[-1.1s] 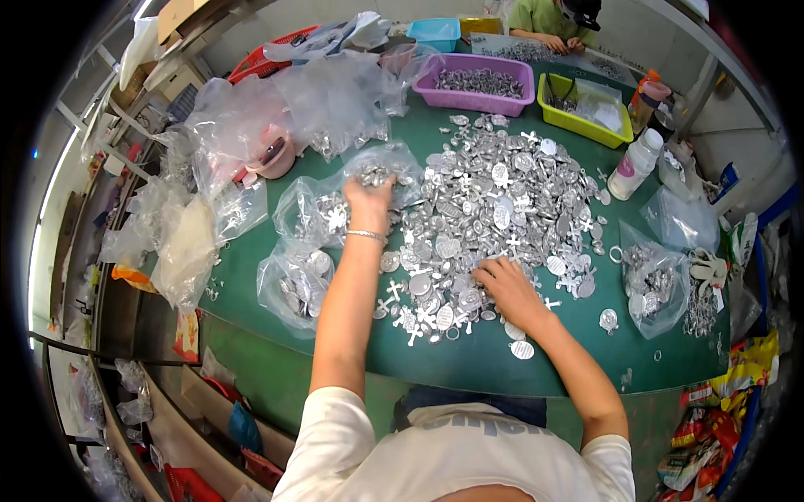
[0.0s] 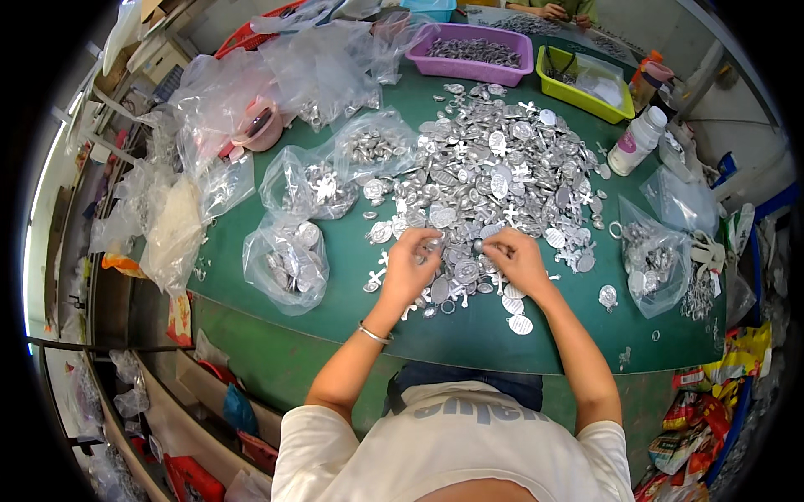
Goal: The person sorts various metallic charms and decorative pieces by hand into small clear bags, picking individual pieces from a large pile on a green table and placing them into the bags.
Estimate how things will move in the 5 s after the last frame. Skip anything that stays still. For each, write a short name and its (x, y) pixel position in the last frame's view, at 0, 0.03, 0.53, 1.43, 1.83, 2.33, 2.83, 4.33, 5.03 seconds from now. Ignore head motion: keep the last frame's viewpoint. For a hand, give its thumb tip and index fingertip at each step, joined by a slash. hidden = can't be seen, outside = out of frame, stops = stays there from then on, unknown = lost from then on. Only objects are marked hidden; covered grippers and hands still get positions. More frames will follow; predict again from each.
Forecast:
handful of small silver oval charms: (430, 246) (424, 245) (443, 268) (448, 263) (450, 261) (469, 288) (461, 283) (383, 275) (371, 281)
left hand: (438, 253)/(440, 237) (437, 253)/(439, 238) (450, 277)/(444, 263) (459, 276)/(463, 266) (448, 256)/(457, 251) (474, 296)/(468, 282) (472, 286)/(464, 278) (401, 269)/(395, 261) (368, 262)/(378, 260)
right hand: (489, 249)/(488, 244) (493, 245)/(492, 242) (482, 262)/(483, 254) (489, 273)/(486, 255) (496, 265)/(495, 259) (488, 285)/(493, 276) (507, 277)/(500, 277) (440, 273)/(441, 261) (454, 321)/(453, 303)

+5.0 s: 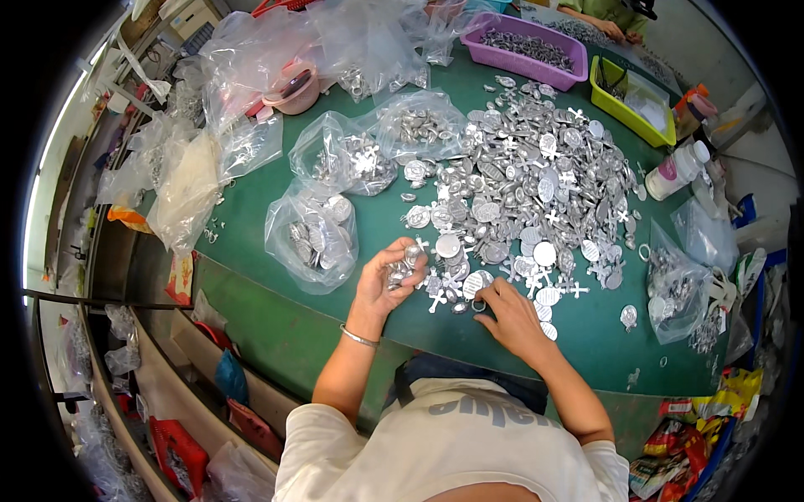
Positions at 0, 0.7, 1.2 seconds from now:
handful of small silver oval charms: (402, 267) (420, 278) (418, 273)
left hand: (402, 246)/(412, 246) (419, 283)/(421, 267) (418, 279)/(418, 265)
right hand: (479, 319)/(482, 301) (463, 309)/(468, 299) (451, 298)/(462, 287)

